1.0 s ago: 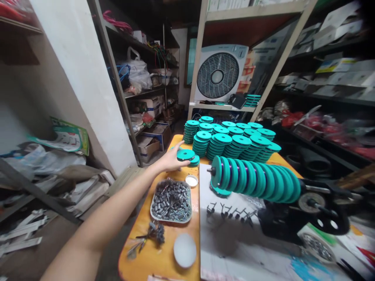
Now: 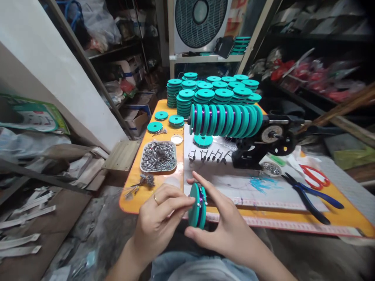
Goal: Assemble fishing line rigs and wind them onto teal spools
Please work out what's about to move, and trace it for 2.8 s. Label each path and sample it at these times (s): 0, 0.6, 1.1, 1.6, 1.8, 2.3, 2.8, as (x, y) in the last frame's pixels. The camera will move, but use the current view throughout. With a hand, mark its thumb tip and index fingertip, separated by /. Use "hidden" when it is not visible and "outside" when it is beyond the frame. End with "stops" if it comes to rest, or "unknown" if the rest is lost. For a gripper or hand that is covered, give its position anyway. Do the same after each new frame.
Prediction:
stack of teal spools: (197, 206) (206, 250) outside outside outside outside outside
left hand: (185, 204)/(196, 200) (202, 223)/(208, 223) (202, 247)/(207, 249) (203, 257)/(207, 261) (202, 255)/(206, 259) (202, 259)/(207, 262) (199, 263)/(201, 264)
right hand: (189, 227)/(194, 174) outside/(192, 215) (226, 261)/(219, 263) (222, 259)/(230, 255) (219, 261)/(223, 251) (218, 268)/(223, 266) (218, 267)/(218, 255)

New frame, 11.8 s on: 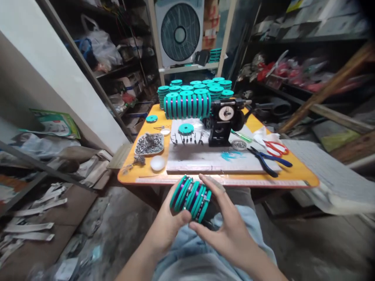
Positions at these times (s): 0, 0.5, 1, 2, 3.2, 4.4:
stack of teal spools: (189, 196) (202, 220) (198, 225) (195, 231) hidden outside
pair of teal spools: (202, 204) (229, 213) (220, 224) (218, 229) hidden outside
single teal spool: (179, 193) (191, 214) (187, 216) (185, 227) hidden outside
left hand: (189, 210)/(187, 180) (202, 220)/(195, 198) (193, 214)/(195, 208) (196, 231)/(193, 215) unknown
right hand: (193, 218)/(203, 179) (230, 217)/(229, 191) (217, 225)/(214, 199) (216, 254)/(212, 212) unknown

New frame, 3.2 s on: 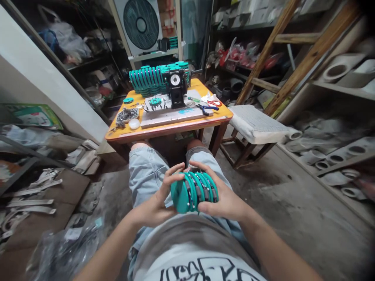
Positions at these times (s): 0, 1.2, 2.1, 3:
stack of teal spools: (193, 192) (175, 165) (187, 159) (199, 193)
pair of teal spools: (209, 190) (184, 166) (205, 157) (221, 221)
single teal spool: (180, 195) (167, 166) (179, 159) (188, 193)
left hand: (183, 207)/(185, 176) (178, 177)/(175, 152) (189, 169)/(186, 149) (204, 200)/(195, 178)
right hand: (195, 208)/(191, 162) (186, 156)/(179, 151) (202, 157)/(204, 151) (215, 226)/(216, 207)

